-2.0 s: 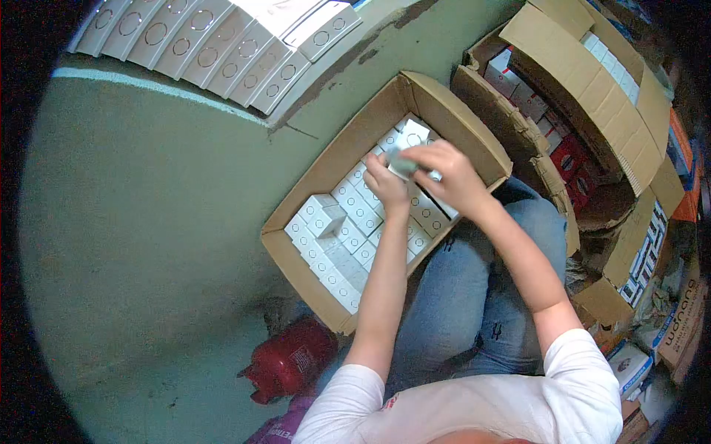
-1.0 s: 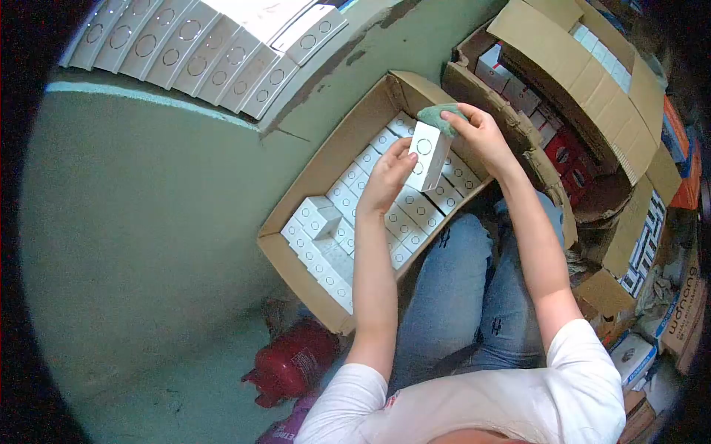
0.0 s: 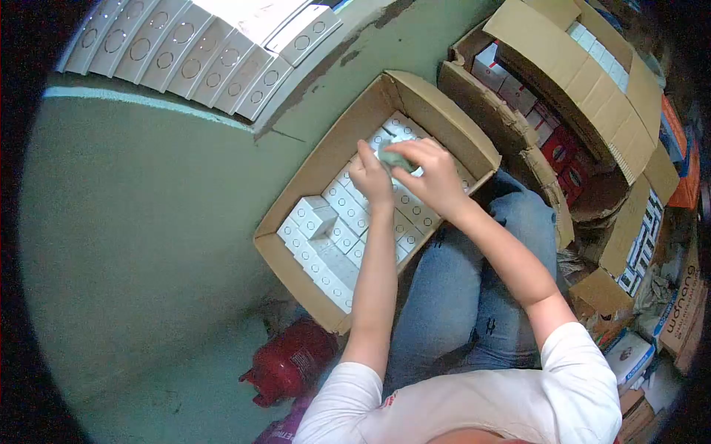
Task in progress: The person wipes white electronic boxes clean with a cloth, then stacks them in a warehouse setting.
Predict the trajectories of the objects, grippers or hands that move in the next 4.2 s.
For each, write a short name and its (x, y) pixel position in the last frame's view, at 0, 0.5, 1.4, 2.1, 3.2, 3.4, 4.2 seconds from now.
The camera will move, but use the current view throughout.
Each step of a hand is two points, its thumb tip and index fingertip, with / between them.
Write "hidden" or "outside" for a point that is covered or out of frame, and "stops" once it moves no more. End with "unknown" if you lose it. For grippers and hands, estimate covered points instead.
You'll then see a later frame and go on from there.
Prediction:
green cleaning cloth: (394, 158) (393, 147) (412, 137) (407, 141) (390, 156) (390, 177) (406, 172)
left hand: (357, 144)/(376, 160) (350, 146)/(372, 164) (334, 149)/(367, 127) (355, 136)/(392, 123) (345, 147)/(367, 138) (342, 148)/(364, 138) (349, 143)/(375, 141)
right hand: (397, 170)/(392, 151) (399, 160)/(392, 138) (411, 143)/(411, 128) (419, 154)/(408, 133) (399, 167)/(387, 153) (398, 185)/(386, 174) (403, 178)/(400, 158)

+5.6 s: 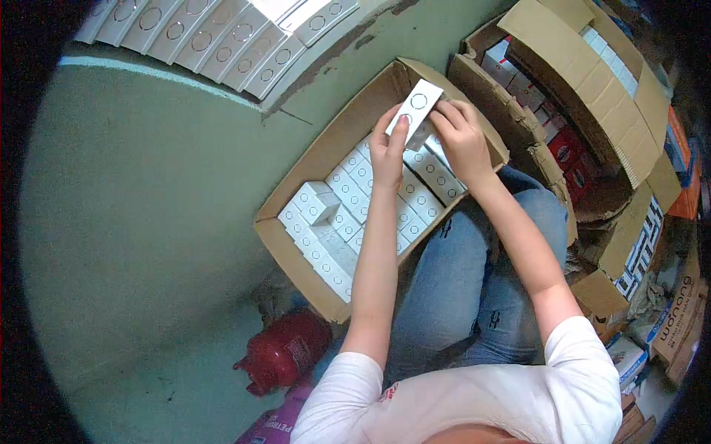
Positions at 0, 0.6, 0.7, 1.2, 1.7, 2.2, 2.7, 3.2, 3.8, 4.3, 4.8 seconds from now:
green cleaning cloth: (435, 118) (434, 120) (431, 131) (429, 140) (431, 138) (431, 146) (435, 137) (428, 147) (462, 111) (445, 121) (454, 115)
white plastic electrical box: (416, 113) (418, 113) (418, 115) (420, 116) (421, 116) (426, 116) (419, 124) (423, 123) (438, 121) (420, 118) (392, 105)
left hand: (402, 119)/(402, 107) (398, 120)/(400, 108) (400, 120)/(403, 110) (393, 121)/(402, 114) (405, 122)/(410, 109) (406, 121)/(414, 105) (408, 127)/(405, 99) (407, 122)/(407, 98) (430, 124)/(421, 94) (406, 116)/(400, 90) (380, 115)/(370, 91)
right hand: (442, 131)/(432, 117) (439, 127)/(436, 114) (433, 134)/(432, 123) (426, 143)/(422, 130) (426, 128)/(423, 114) (432, 129)/(428, 109) (425, 140)/(435, 111) (423, 147)/(429, 130) (453, 106)/(477, 97) (436, 120)/(446, 111) (458, 110)/(468, 102)

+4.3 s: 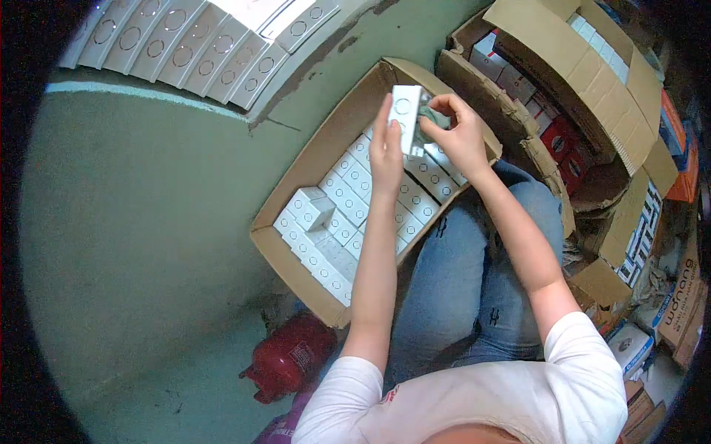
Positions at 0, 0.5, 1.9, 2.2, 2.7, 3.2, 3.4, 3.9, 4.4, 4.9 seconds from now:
green cleaning cloth: (433, 120) (443, 113) (425, 128) (423, 120) (459, 199) (451, 215) (421, 351) hidden hidden (450, 235)
white plastic electrical box: (408, 119) (379, 106) (285, 3) (293, 8) stops
left hand: (394, 118)/(386, 91) (367, 118)/(356, 94) (280, 12)/outside (296, 16)/(284, 14) unknown
right hand: (424, 119)/(435, 109) (447, 107)/(456, 99) (420, 134)/(431, 117) (421, 135)/(432, 119) (448, 189)/(459, 185) (439, 216)/(443, 201) (394, 345)/(405, 319) unknown

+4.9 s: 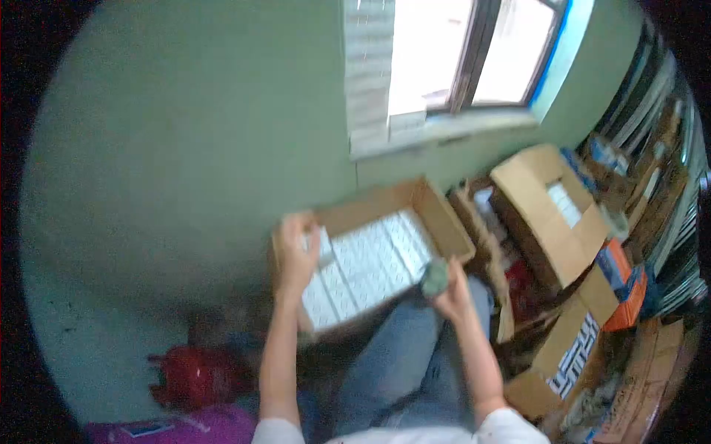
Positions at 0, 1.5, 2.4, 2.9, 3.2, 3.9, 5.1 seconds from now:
green cleaning cloth: (434, 279) (440, 213) (433, 206) (440, 204) (435, 209) (426, 217) (414, 216)
white plastic electrical box: (320, 245) (433, 197) (415, 216) (417, 222) (412, 223) (415, 213) (409, 218)
left hand: (315, 232)/(306, 221) (405, 188)/(424, 198) (401, 208)/(404, 219) (402, 214)/(406, 226) (401, 213)/(402, 226) (398, 213)/(406, 219) (396, 206)/(407, 216)
right hand: (456, 260)/(437, 265) (440, 227)/(445, 207) (435, 220)/(435, 199) (445, 220)/(446, 202) (438, 230)/(434, 209) (427, 238)/(421, 217) (420, 235)/(416, 215)

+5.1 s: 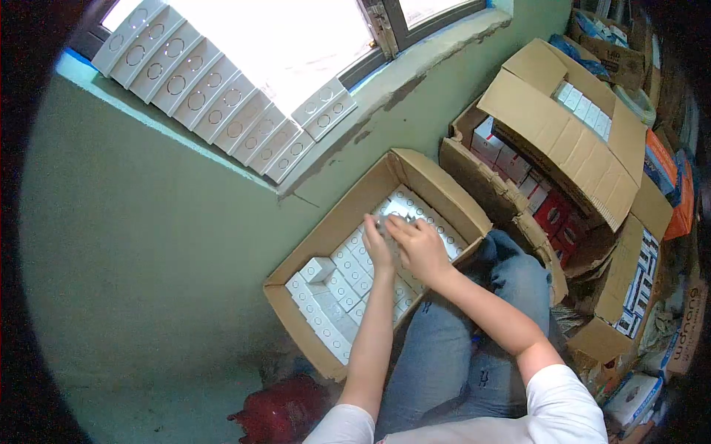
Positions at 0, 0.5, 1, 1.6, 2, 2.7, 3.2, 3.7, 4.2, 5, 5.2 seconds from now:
green cleaning cloth: (388, 225) (387, 228) (402, 215) (410, 214) (412, 207) (408, 218) (399, 215) (406, 202) (392, 216) (419, 189) (424, 201)
white plastic electrical box: (391, 219) (384, 227) (390, 233) (398, 227) (402, 225) (407, 230) (398, 217) (391, 226) (393, 217) (418, 216) (418, 220)
left hand: (366, 217)/(385, 220) (354, 222)/(376, 231) (347, 228)/(371, 235) (356, 222)/(383, 232) (361, 218)/(385, 229) (394, 222)/(399, 215) (359, 221)/(385, 220) (349, 230)/(379, 225) (352, 227)/(377, 222) (414, 224)/(421, 216) (425, 237)/(415, 212)
right hand: (405, 244)/(390, 224) (396, 250)/(384, 230) (410, 235)/(397, 213) (416, 240)/(401, 218) (417, 229)/(404, 208) (419, 232)/(408, 216) (411, 239)/(395, 215) (418, 231)/(403, 206) (408, 241)/(390, 219) (431, 215)/(416, 191) (429, 224)/(415, 201)

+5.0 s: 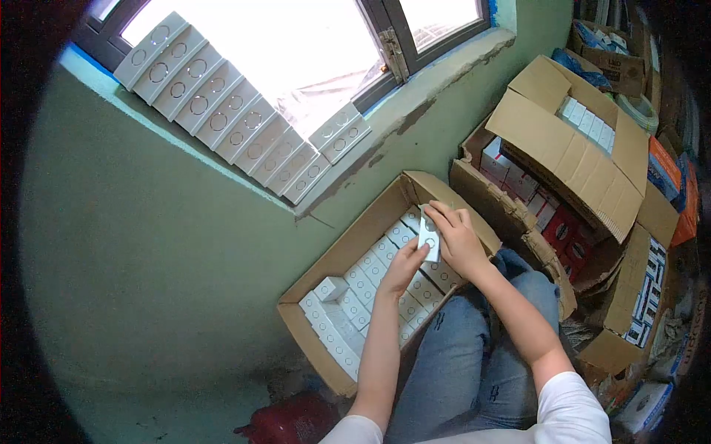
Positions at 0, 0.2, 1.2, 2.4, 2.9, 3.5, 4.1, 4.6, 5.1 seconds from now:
green cleaning cloth: (431, 211) (436, 221) (419, 234) (411, 241) (413, 244) (409, 261) (416, 247) (402, 273) (404, 275)
white plastic electrical box: (430, 236) (430, 241) (409, 250) (410, 253) (417, 258) (396, 250) (417, 266) (401, 251) (397, 249)
left hand: (426, 244)/(433, 237) (437, 257)/(427, 232) (385, 236)/(404, 246) (375, 230)/(400, 234) (385, 234)/(408, 233) (365, 236)/(390, 232) (390, 237)/(410, 237) (369, 239)/(390, 234) (359, 239)/(381, 234)
right hand: (442, 235)/(428, 212) (440, 244)/(427, 222) (427, 251)/(416, 231) (426, 253)/(415, 235) (424, 251)/(416, 239) (421, 275)/(407, 266) (430, 252)/(421, 243) (419, 280)/(408, 271) (421, 280)/(407, 272)

